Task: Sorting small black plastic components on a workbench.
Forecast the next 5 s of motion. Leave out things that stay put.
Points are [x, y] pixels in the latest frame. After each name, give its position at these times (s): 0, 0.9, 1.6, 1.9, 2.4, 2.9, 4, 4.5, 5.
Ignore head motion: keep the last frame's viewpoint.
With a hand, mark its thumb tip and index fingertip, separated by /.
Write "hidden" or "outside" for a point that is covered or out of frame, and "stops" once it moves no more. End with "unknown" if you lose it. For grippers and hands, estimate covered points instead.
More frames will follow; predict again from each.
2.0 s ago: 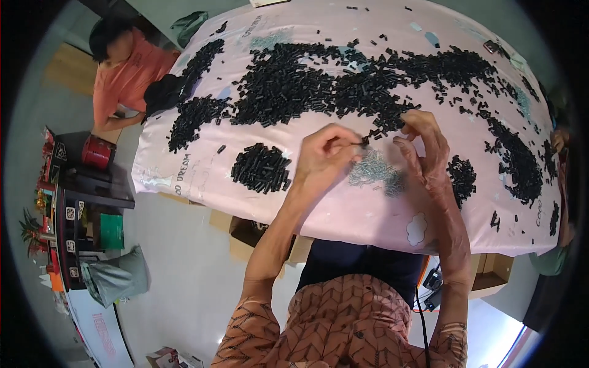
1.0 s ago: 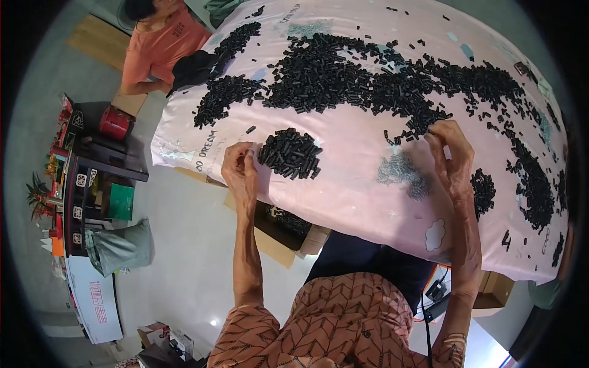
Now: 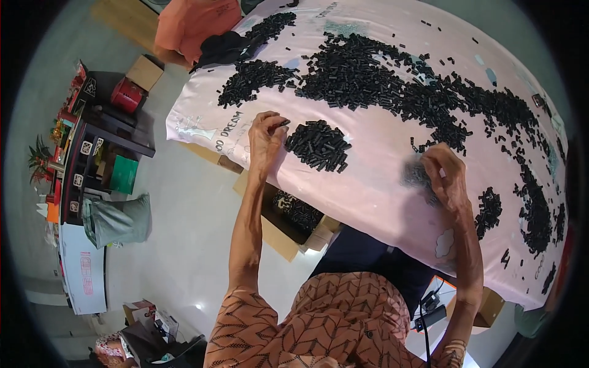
heap of black plastic clips: [318, 145] [320, 146] [317, 141] [314, 133] [312, 136] [330, 137] [325, 132] [255, 192] [259, 194]
left hand: [281, 130]/[283, 122] [333, 171]/[299, 120] [312, 139]/[296, 123] [309, 132]/[299, 122] [300, 131]/[311, 120] [302, 129]/[316, 115] [298, 113]/[312, 106] [228, 182]/[242, 166] [250, 194]/[260, 184]
right hand: [427, 159]/[427, 158] [340, 141]/[344, 123] [333, 126]/[334, 117] [328, 128]/[328, 121] [322, 127]/[319, 122] [342, 116]/[332, 111] [337, 109]/[330, 107] [260, 169]/[253, 168] [260, 199]/[265, 187]

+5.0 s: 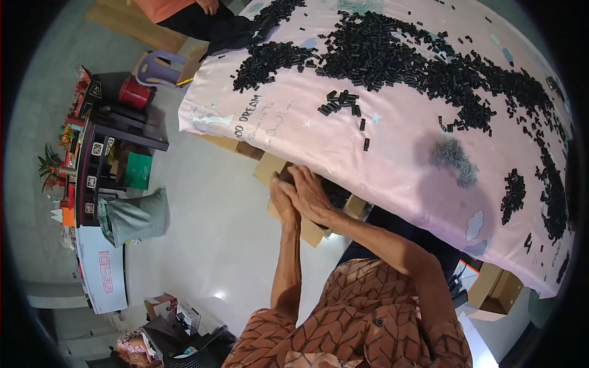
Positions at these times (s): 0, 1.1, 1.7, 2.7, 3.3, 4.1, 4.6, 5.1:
small handful of black plastic clips: [341, 103] [357, 105] [336, 118] [319, 137] [297, 168] hidden hidden hidden
left hand: [278, 177]/[288, 166] [370, 127]/[343, 86] [318, 142]/[301, 124] [283, 165]/[283, 141] [285, 159]/[291, 148] [288, 175]/[302, 166] [256, 171]/[266, 167] [383, 127]/[390, 125]
right hand: [291, 182]/[294, 169] [369, 74]/[352, 78] [345, 91]/[336, 92] [322, 99]/[309, 108] [292, 136]/[283, 139] [309, 119]/[301, 131] [455, 123]/[445, 128] [518, 124]/[508, 120]

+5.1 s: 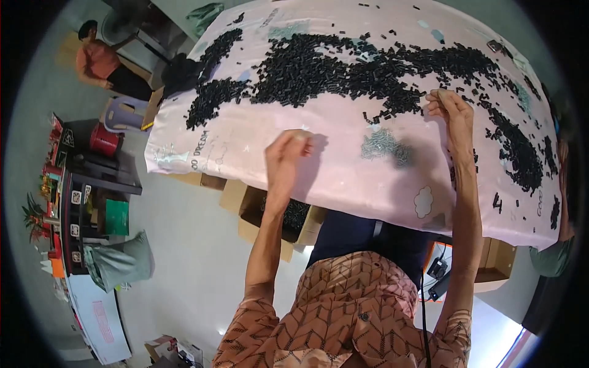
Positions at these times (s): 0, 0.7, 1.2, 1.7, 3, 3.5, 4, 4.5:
small black plastic piece: hidden hidden [395, 116] [387, 93] [393, 99] [394, 105] [394, 105] [398, 108]
left hand: [301, 139]/[308, 136] [373, 108]/[380, 101] [388, 116]/[397, 113] [381, 99]/[387, 91] [386, 103]/[391, 94] [386, 101]/[390, 95] [388, 103]/[391, 100] [394, 109]/[397, 102]
right hand: [441, 93]/[430, 93] [417, 99]/[412, 104] [411, 106]/[408, 109] [405, 133]/[404, 130] [403, 115]/[405, 114] [406, 111]/[403, 109] stops

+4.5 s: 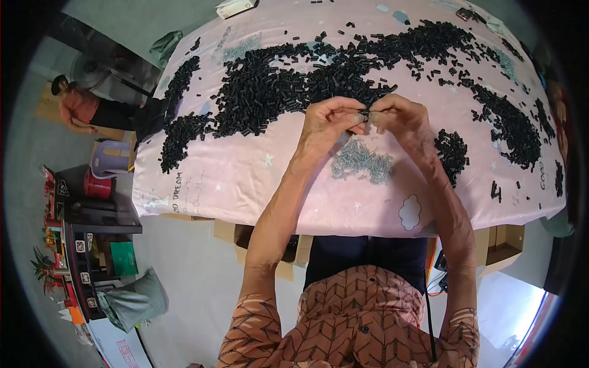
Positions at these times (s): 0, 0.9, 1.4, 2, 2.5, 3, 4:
small black plastic piece: [364, 113] [349, 95] [345, 97] [345, 99] [351, 103] [358, 108] [366, 111]
left hand: [360, 116]/[362, 106] [336, 100]/[340, 91] [338, 100]/[340, 91] [339, 102]/[341, 93] [347, 107]/[349, 97] [352, 111]/[355, 101] [360, 113]/[361, 104]
right hand: [376, 116]/[374, 114] [375, 129]/[369, 129] [371, 133]/[359, 126] [365, 129]/[362, 125] [381, 115]/[373, 106] [376, 114]/[373, 107] [380, 109]/[375, 110]

